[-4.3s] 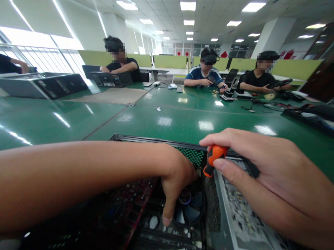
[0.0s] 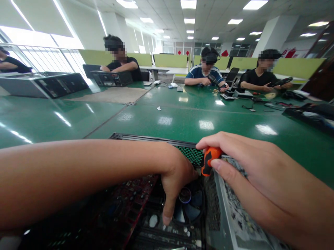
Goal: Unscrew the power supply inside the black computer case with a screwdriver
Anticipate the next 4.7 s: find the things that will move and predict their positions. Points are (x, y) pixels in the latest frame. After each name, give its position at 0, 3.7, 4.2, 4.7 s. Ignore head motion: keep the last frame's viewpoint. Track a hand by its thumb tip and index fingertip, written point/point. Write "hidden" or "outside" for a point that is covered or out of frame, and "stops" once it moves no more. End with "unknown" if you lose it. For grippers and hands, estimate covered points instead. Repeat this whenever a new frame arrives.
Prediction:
orange and black screwdriver: (209, 162) (195, 206) (211, 167) (199, 167)
right hand: (218, 163)/(198, 156) (202, 198)/(185, 207) (223, 168)/(203, 156) (208, 166)/(192, 153)

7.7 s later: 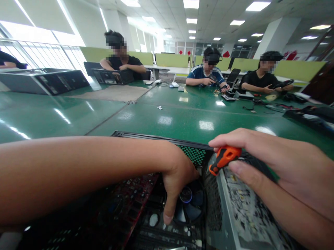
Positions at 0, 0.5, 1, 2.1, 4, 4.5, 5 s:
orange and black screwdriver: (220, 160) (220, 163) (219, 162) (217, 188) (227, 194) (230, 157) (223, 155)
right hand: (236, 162)/(210, 153) (231, 164)/(207, 153) (229, 160)/(206, 152) (224, 184)/(203, 176) (229, 203)/(218, 197) (239, 160)/(217, 143) (228, 158)/(209, 145)

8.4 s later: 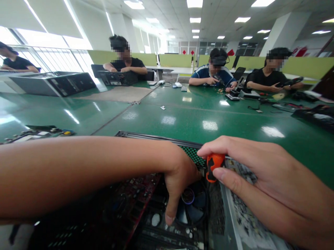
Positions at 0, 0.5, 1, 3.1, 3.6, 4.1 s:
orange and black screwdriver: (212, 169) (212, 167) (209, 166) (201, 192) (198, 189) (209, 162)
right hand: (219, 170)/(197, 157) (218, 168)/(196, 156) (217, 167)/(195, 157) (218, 191)/(195, 198) (218, 184)/(189, 177) (217, 160)/(195, 153)

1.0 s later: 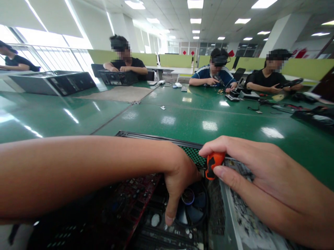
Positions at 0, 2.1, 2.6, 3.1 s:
orange and black screwdriver: (213, 167) (205, 193) (203, 189) (212, 163)
right hand: (220, 167)/(199, 157) (222, 191)/(200, 198) (223, 185)/(195, 178) (220, 161)/(199, 153)

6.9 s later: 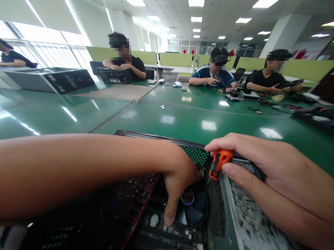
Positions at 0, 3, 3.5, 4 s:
orange and black screwdriver: (219, 165) (213, 209) (224, 163) (215, 166)
right hand: (228, 164)/(207, 153) (232, 211)/(205, 200) (235, 160)/(216, 151) (226, 166)/(203, 153)

